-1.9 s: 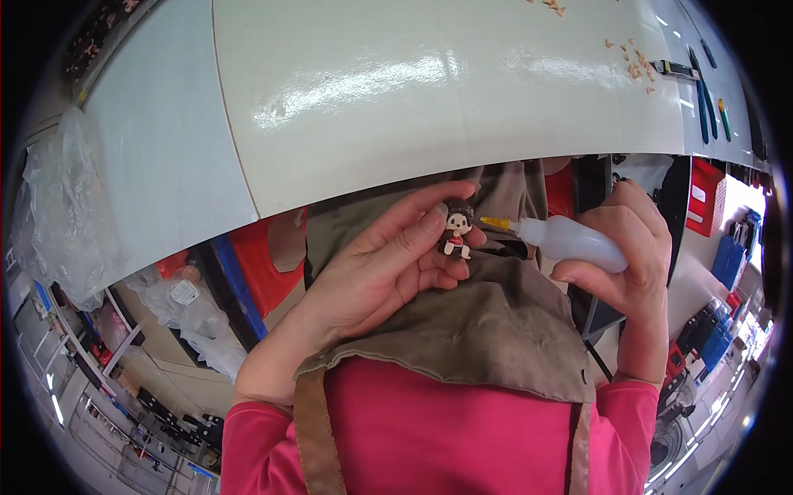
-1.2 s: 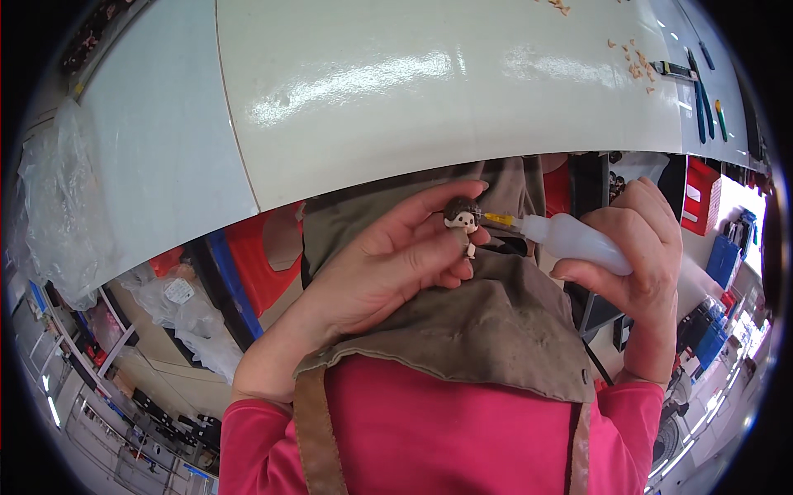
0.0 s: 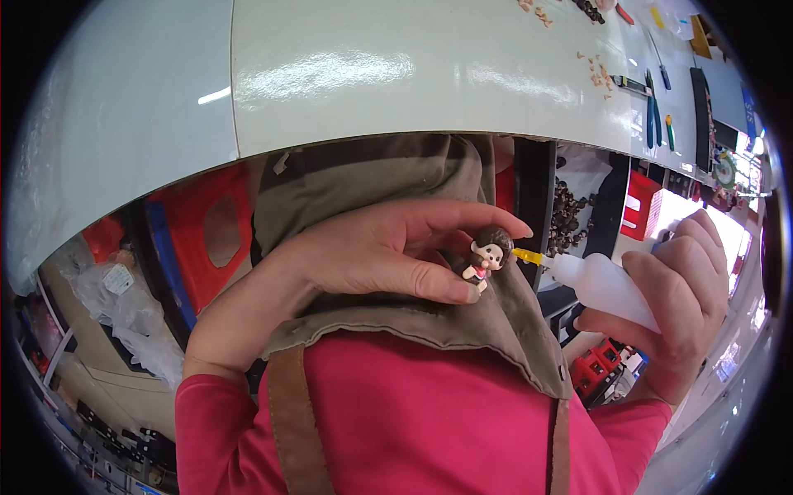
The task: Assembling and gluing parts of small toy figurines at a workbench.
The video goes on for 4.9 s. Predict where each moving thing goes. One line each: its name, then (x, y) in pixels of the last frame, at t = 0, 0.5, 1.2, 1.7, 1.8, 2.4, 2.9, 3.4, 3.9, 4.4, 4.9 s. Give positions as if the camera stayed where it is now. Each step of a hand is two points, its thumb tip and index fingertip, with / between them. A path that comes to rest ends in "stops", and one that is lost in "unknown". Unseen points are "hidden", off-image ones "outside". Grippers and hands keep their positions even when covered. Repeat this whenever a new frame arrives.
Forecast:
small brown monkey figurine: (487, 257) (477, 234) (478, 232) (478, 248) (478, 246) (476, 229) (468, 225) (478, 200) (520, 203) (489, 186) (516, 212)
white glue bottle with yellow nozzle: (602, 286) (601, 283) (613, 266) (616, 261) (616, 259) (611, 259) (607, 254) (650, 240) hidden hidden hidden
left hand: (465, 305)/(510, 229) (463, 294)/(488, 193) (459, 257)/(484, 186) (458, 274)/(486, 208) unknown
right hand: (583, 339)/(637, 265) (573, 331)/(642, 268) (585, 328)/(647, 246) (589, 329)/(633, 240) (588, 330)/(631, 240) (585, 315)/(644, 249) (582, 305)/(648, 256) (617, 302)/(650, 231) (689, 110)/(689, 101) (666, 172)/(677, 142) (509, 222)/(535, 179)

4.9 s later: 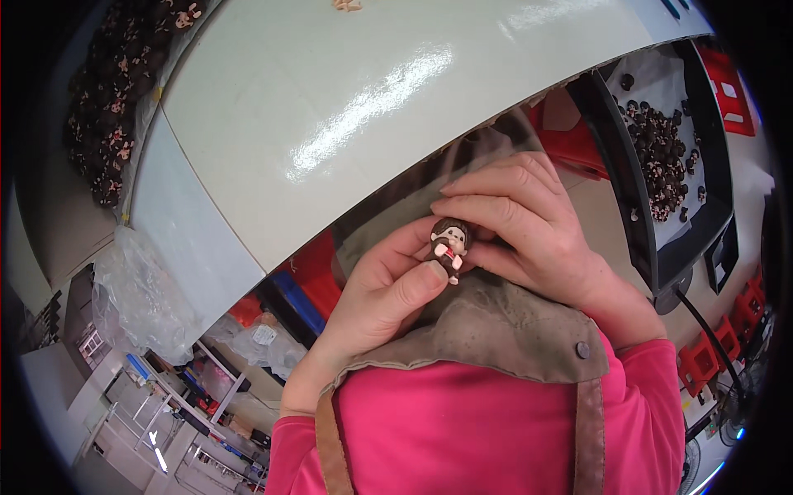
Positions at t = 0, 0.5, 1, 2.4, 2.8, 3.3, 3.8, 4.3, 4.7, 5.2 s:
small brown monkey figurine: (450, 246) (444, 230) (446, 243) (442, 267) (434, 260) (428, 258) (436, 270) (451, 272) (451, 255) (455, 252)
left hand: (439, 263)/(464, 209) (440, 242)/(456, 205) (443, 260)/(452, 210) (445, 305)/(438, 245) (438, 293)/(435, 228) (407, 277)/(453, 225) (427, 296)/(454, 240) (449, 298)/(461, 233) (460, 284)/(453, 215) (458, 282)/(457, 215)
right hand: (469, 248)/(453, 205) (456, 236)/(436, 194) (453, 244)/(434, 202) (429, 259)/(407, 229) (428, 252)/(411, 220) (463, 270)/(423, 222) (461, 277)/(432, 244) (471, 281)/(444, 244) (468, 252)/(445, 225) (460, 254)/(442, 224)

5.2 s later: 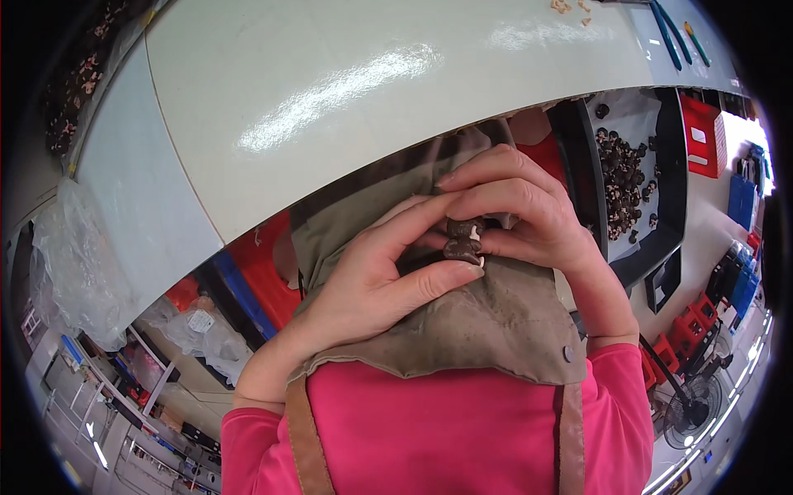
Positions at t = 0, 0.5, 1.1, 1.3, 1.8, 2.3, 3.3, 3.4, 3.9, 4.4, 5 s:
small brown monkey figurine: (465, 240) (457, 250) (454, 237) (456, 230) (466, 219) (438, 213) (431, 213) (435, 212) (451, 223) stops
white glue bottle with yellow nozzle: outside outside outside outside outside outside (635, 206) (617, 216) (601, 227) (588, 225) (591, 231)
left hand: (470, 273)/(470, 200) (455, 269)/(465, 207) (448, 254)/(454, 192) (452, 251)/(459, 185) (461, 252)/(464, 170) (451, 252)/(432, 166) (441, 251)/(439, 176) (442, 251)/(439, 177) (451, 266)/(459, 179) (449, 262)/(460, 183) (447, 259)/(465, 184)
right hand: (463, 243)/(459, 206) (465, 251)/(456, 219) (464, 239)/(457, 202) (477, 242)/(465, 199) (514, 213)/(498, 187) unknown

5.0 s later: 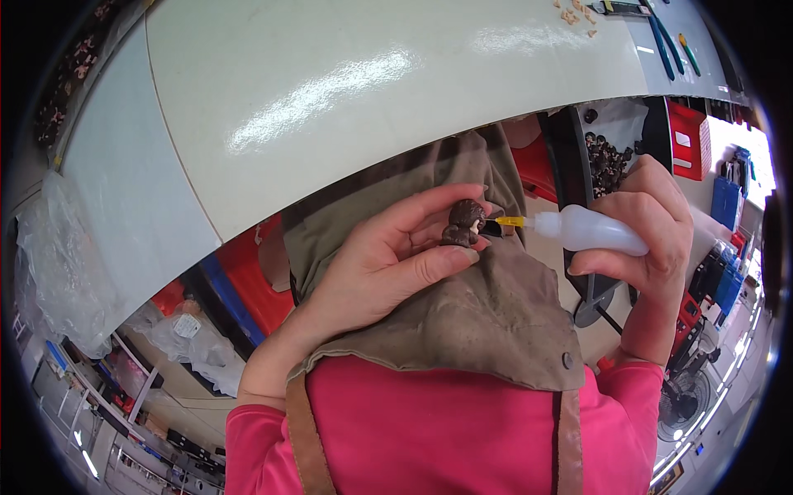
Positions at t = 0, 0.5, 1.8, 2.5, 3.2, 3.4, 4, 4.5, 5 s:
small brown monkey figurine: (463, 224) (460, 231) (467, 221) (413, 83) (428, 92) (435, 102) (434, 103) (437, 99) (444, 94)
left hand: (458, 256)/(473, 186) (463, 269)/(470, 192) (472, 271)/(467, 191) (382, 26)/(389, 29) (431, 33)/(395, 17) (443, 47)/(413, 28) (460, 46)/(410, 43) (454, 35)/(428, 37) (452, 40)/(430, 37)
right hand: (572, 287)/(604, 206) (571, 288)/(608, 214) (571, 271)/(604, 204) unknown

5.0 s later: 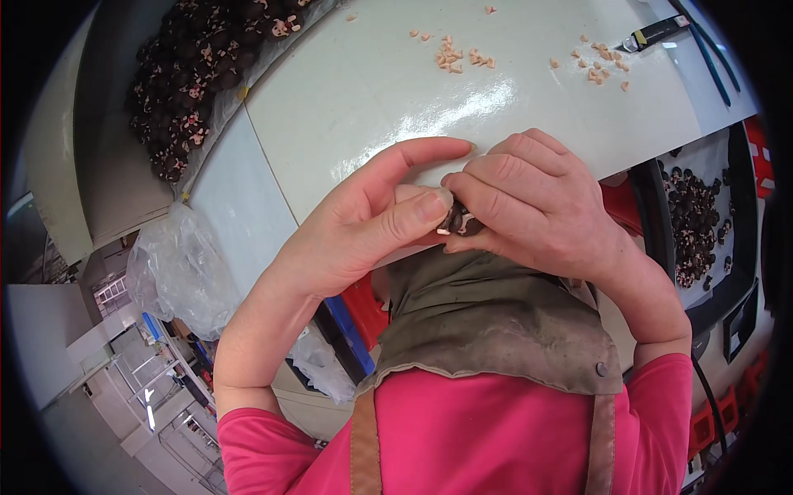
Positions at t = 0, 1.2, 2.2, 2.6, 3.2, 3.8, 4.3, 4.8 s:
small brown monkey figurine: (457, 217) (459, 214) (467, 265) (467, 304) (467, 296) (471, 304) (470, 298) (467, 292)
left hand: (443, 191)/(461, 150) (444, 186)/(460, 148) (435, 249)/(470, 191) (431, 286)/(478, 249) (434, 289)/(471, 245) (470, 337)/(468, 265) (466, 323)/(464, 259) (462, 310)/(471, 255)

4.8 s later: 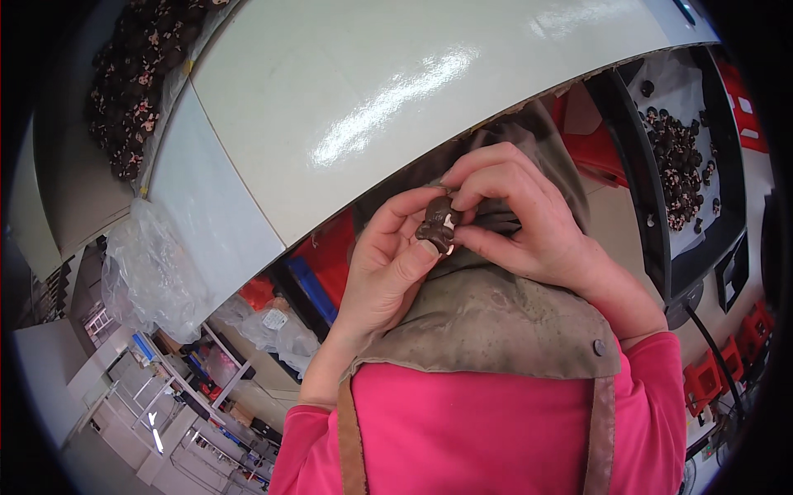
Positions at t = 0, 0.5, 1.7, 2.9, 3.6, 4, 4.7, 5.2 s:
small brown monkey figurine: (439, 225) (433, 215) (434, 214) (468, 237) (634, 139) hidden hidden hidden
left hand: (435, 245)/(438, 186) (410, 223)/(434, 178) (401, 215)/(446, 175) (436, 210)/(473, 201) (455, 244)/(467, 184) (241, 133)/(263, 55) outside (167, 2)/(147, 4)
right hand: (461, 227)/(467, 200) (459, 224)/(456, 194) (463, 216)/(439, 180) (490, 204)/(472, 182) (628, 145)/(640, 126) (691, 169)/(703, 156) unknown

